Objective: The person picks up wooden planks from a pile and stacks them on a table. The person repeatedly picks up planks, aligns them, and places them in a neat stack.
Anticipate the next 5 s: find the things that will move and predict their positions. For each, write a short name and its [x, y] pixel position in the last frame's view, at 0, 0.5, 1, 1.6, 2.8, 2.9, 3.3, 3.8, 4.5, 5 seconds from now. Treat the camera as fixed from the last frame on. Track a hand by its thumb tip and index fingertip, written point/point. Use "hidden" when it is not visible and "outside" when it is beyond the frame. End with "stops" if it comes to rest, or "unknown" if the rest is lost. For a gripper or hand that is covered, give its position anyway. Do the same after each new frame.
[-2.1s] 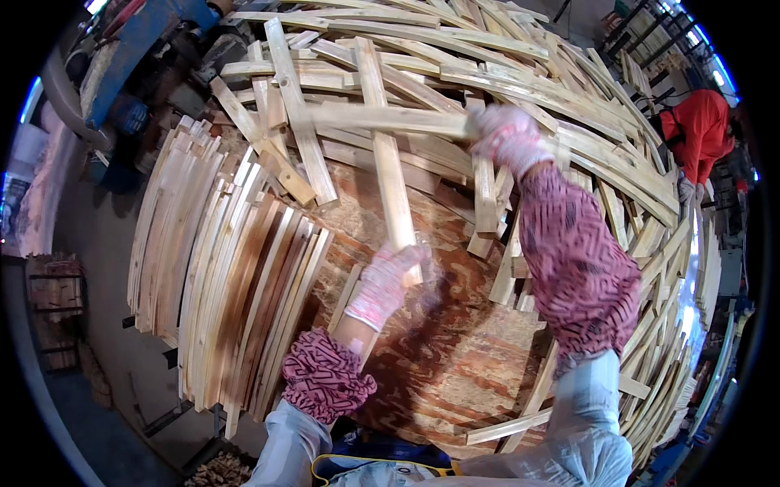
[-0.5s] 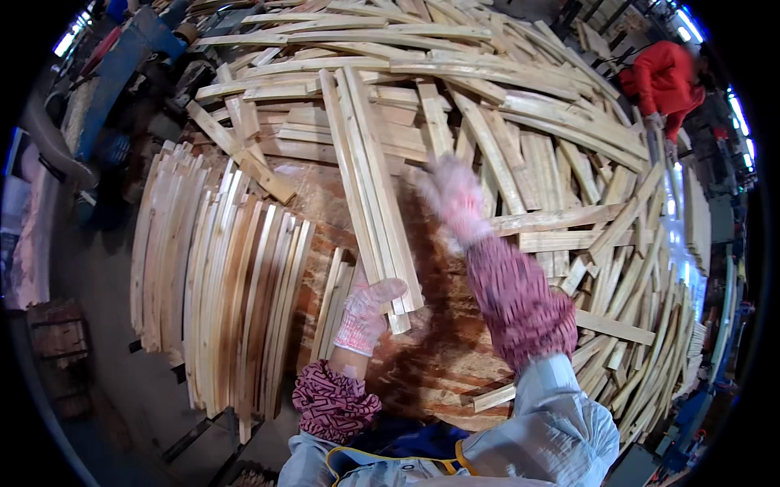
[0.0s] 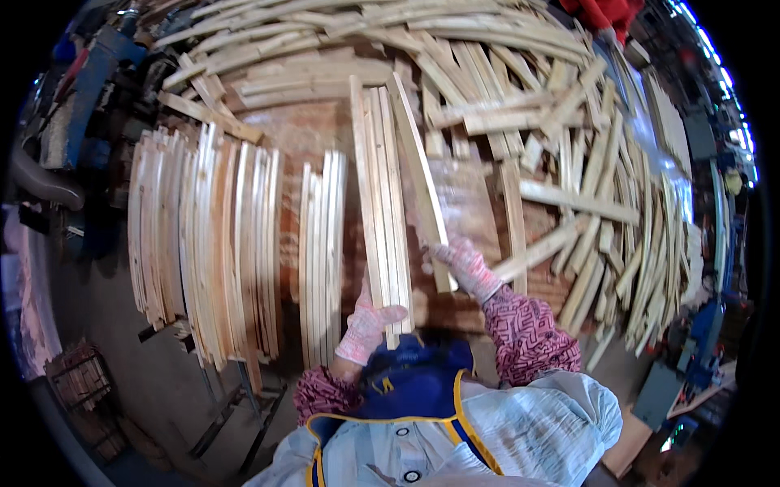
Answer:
bundle of pale wooden planks: [381, 207] [402, 259] [395, 252] [394, 263] [404, 261] [404, 261] [404, 261] [397, 260] [408, 253] [352, 269]
pale wooden plank: hidden hidden hidden hidden hidden hidden hidden [388, 259] [371, 257] hidden
left hand: [406, 312]/[387, 268] [383, 317]/[380, 304] [398, 338]/[381, 303] [382, 346]/[375, 314] [286, 280]/[272, 262] [285, 276]/[272, 252] [325, 297]/[303, 269] [393, 315]/[381, 290] [379, 330]/[358, 301] [231, 319]/[205, 295]
right hand: [432, 246]/[424, 241] [425, 305]/[421, 305] [442, 295]/[438, 298] [382, 312]/[405, 279] [442, 304]/[452, 279] [446, 312]/[454, 290] [397, 310]/[434, 278] [417, 287]/[420, 273] [389, 292]/[427, 266] [349, 300]/[368, 269]

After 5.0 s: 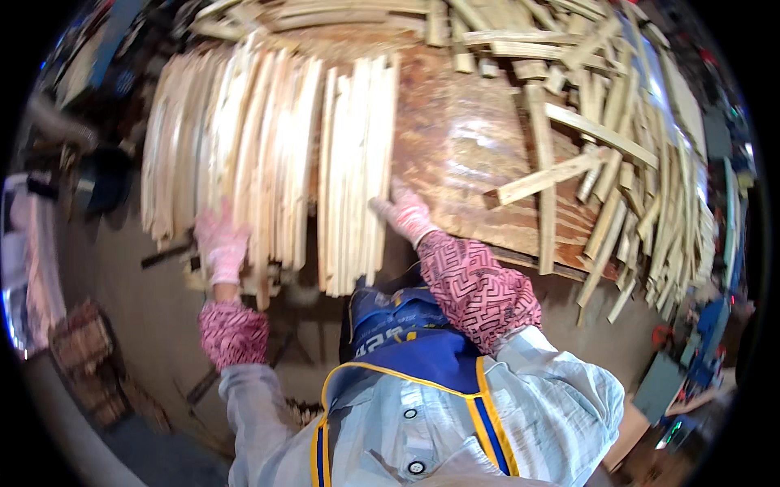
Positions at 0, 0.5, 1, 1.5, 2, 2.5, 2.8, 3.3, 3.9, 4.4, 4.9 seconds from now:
bundle of pale wooden planks: hidden [516, 41] [508, 98] [516, 91] [455, 58] [416, 104] [397, 88] [433, 89] [404, 105] [406, 112] [434, 181]
wooden plank with brown bark: hidden hidden [515, 48] [513, 79] [513, 82] hidden hidden hidden hidden hidden hidden
pale wooden plank: hidden hidden hidden hidden hidden [502, 15] [502, 15] [541, 29] hidden hidden hidden
pale wooden plank: hidden hidden hidden hidden hidden hidden hidden [520, 20] [520, 20] [474, 33] [459, 182]
left hand: [244, 227]/[221, 199] [268, 191]/[245, 162] [430, 149]/[423, 137] [458, 149]/[454, 112] [435, 148]/[426, 120] [429, 205]/[411, 179] [421, 180]/[407, 161] [448, 153]/[444, 151] [431, 184]/[415, 164] [428, 185]/[410, 163] [448, 247]/[417, 207]
right hand: [373, 202]/[393, 177] [512, 48]/[507, 55] [536, 76]/[544, 78] [560, 39]/[569, 48] [541, 41]/[527, 32] [444, 29]/[460, 40] [476, 42]/[485, 41] [516, 26]/[521, 28] [433, 120]/[444, 122] [479, 87]/[491, 72] [464, 252]/[455, 243]

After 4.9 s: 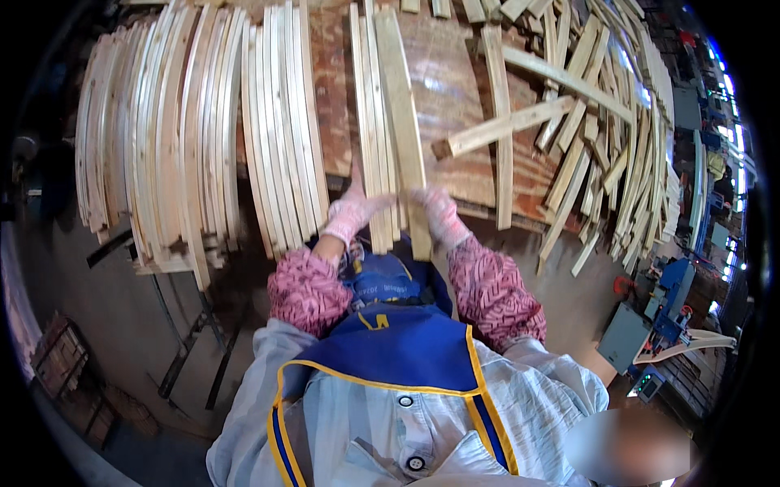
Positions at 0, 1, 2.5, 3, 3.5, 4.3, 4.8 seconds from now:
bundle of pale wooden planks: [375, 128] [380, 130] [380, 130] [381, 116] [386, 147] [397, 143] [397, 143]
pale wooden plank: [403, 128] [415, 113] [433, 134] hidden hidden hidden hidden
pale wooden plank: hidden hidden hidden hidden [370, 139] [362, 152] [269, 159]
left hand: [394, 199]/[358, 157] [86, 69]/[111, 28] [174, 293]/[168, 301] [297, 230]/[276, 214] [379, 190]/[359, 171] [341, 195]/[371, 202] [300, 269]/[289, 252]
right hand: [412, 204]/[402, 195] [406, 180]/[409, 183] [435, 168]/[450, 159] [360, 159]/[400, 125] [408, 166]/[406, 150] [432, 201]/[428, 191] [422, 196]/[419, 184]

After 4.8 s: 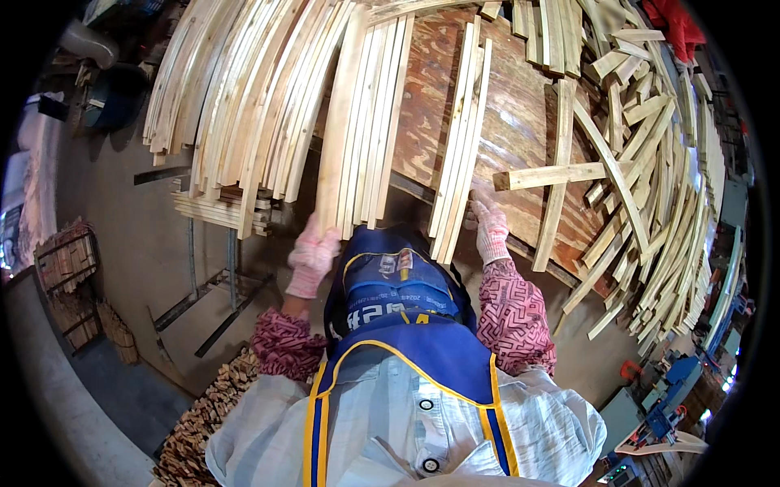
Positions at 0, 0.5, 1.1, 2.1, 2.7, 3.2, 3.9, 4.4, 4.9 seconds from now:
bundle of pale wooden planks: [461, 140] [461, 140] [461, 140] [462, 139] [457, 128] [460, 112] [432, 115] [413, 118] hidden
wooden plank with brown bark: hidden hidden hidden hidden [411, 144] [283, 81] stops
pale wooden plank: [340, 122] [314, 124] [319, 111] [322, 100] hidden hidden hidden hidden hidden
curved wooden plank: [408, 7] [408, 7] [408, 7] [408, 7] [408, 7] [408, 7] [408, 7] outside [533, 42]
left hand: [338, 233]/[332, 215] [299, 216]/[284, 193] [315, 207]/[302, 177] [322, 159]/[315, 133] [393, 215]/[391, 181] [305, 203]/[297, 174] [356, 134]/[334, 102] [407, 173]/[368, 124] [429, 145]/[418, 114]
right hand: [473, 201]/[472, 191] [477, 193]/[476, 183] [418, 185]/[429, 169] [440, 228]/[467, 209] [450, 230]/[467, 210] [430, 183]/[477, 162] [414, 182]/[448, 166] [452, 1]/[448, 14] [471, 89]/[469, 89]

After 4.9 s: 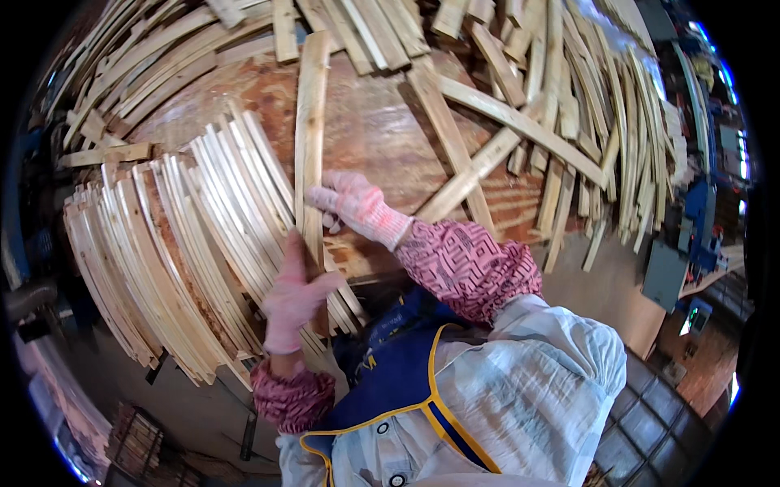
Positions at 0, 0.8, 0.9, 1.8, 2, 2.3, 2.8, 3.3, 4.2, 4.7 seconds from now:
curved wooden plank: [311, 152] [387, 439] [421, 445] hidden hidden hidden hidden hidden hidden hidden
pale wooden plank: [478, 170] [481, 290] [429, 265] hidden hidden hidden hidden hidden hidden hidden
bundle of pale wooden planks: hidden hidden hidden [368, 208] [373, 197] [364, 185] [361, 184] [379, 186] [387, 195] [397, 197]
pale wooden plank: [524, 124] [524, 124] [524, 124] [483, 138] [417, 188] hidden hidden hidden hidden hidden
pale wooden plank: hidden hidden hidden [552, 108] [552, 108] [557, 98] [659, 194] hidden hidden hidden
pale wooden plank: hidden hidden hidden hidden [579, 185] [579, 185] [579, 185] [575, 186] [453, 218] [427, 227]
pale wooden plank: hidden hidden hidden hidden hidden hidden hidden hidden [342, 198] [309, 229]
left hand: [316, 269]/[291, 237] [363, 271]/[366, 263] [395, 289]/[382, 262] [432, 263]/[400, 237] [429, 260]/[394, 233] [415, 250]/[366, 231] [413, 250]/[363, 227] [438, 253]/[409, 223] [367, 290]/[358, 285] [408, 274]/[382, 251]
right hand: [314, 186]/[315, 177] [490, 295]/[484, 273] [421, 277]/[424, 249] [520, 181]/[524, 172] [434, 240]/[430, 231] [499, 139]/[522, 129] [616, 233]/[643, 228] [519, 202]/[530, 193] [452, 257]/[457, 236] [435, 213]/[435, 209]

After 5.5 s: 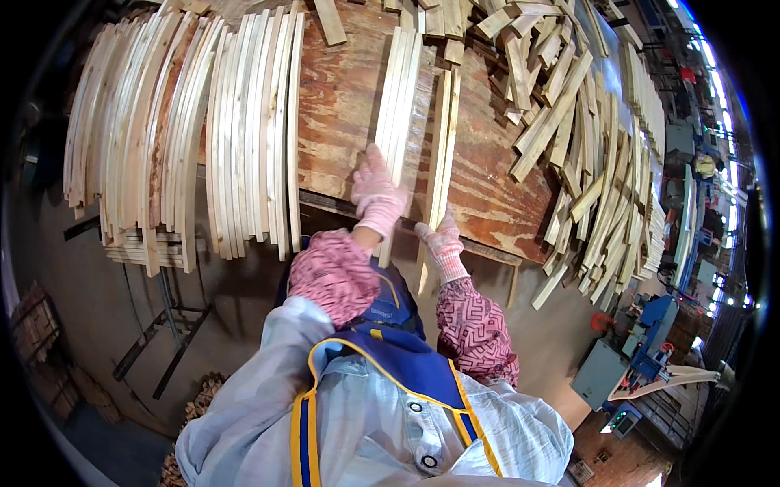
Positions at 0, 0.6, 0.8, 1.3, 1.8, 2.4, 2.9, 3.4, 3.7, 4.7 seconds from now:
bundle of pale wooden planks: [395, 128] [372, 149] [370, 153] [374, 147] [386, 94] [110, 89] [118, 78] hidden hidden hidden
pale wooden plank: [440, 164] [404, 167] [406, 172] [401, 155] hidden hidden hidden hidden hidden hidden
left hand: [409, 188]/[377, 153] [344, 190]/[345, 184] [342, 205]/[342, 198] [361, 208]/[344, 187] [390, 156]/[363, 119] [124, 146]/[96, 114] [136, 135]/[106, 111] [328, 25]/[308, 18] outside [340, 30]/[327, 21]
right hand: [417, 224]/[441, 199] [386, 201]/[394, 195] [392, 205]/[396, 201] [387, 188]/[405, 173] [409, 193]/[403, 184] [411, 185]/[405, 180] [378, 27]/[390, 14] [369, 11]/outside [380, 8]/outside [375, 30]/[363, 36]

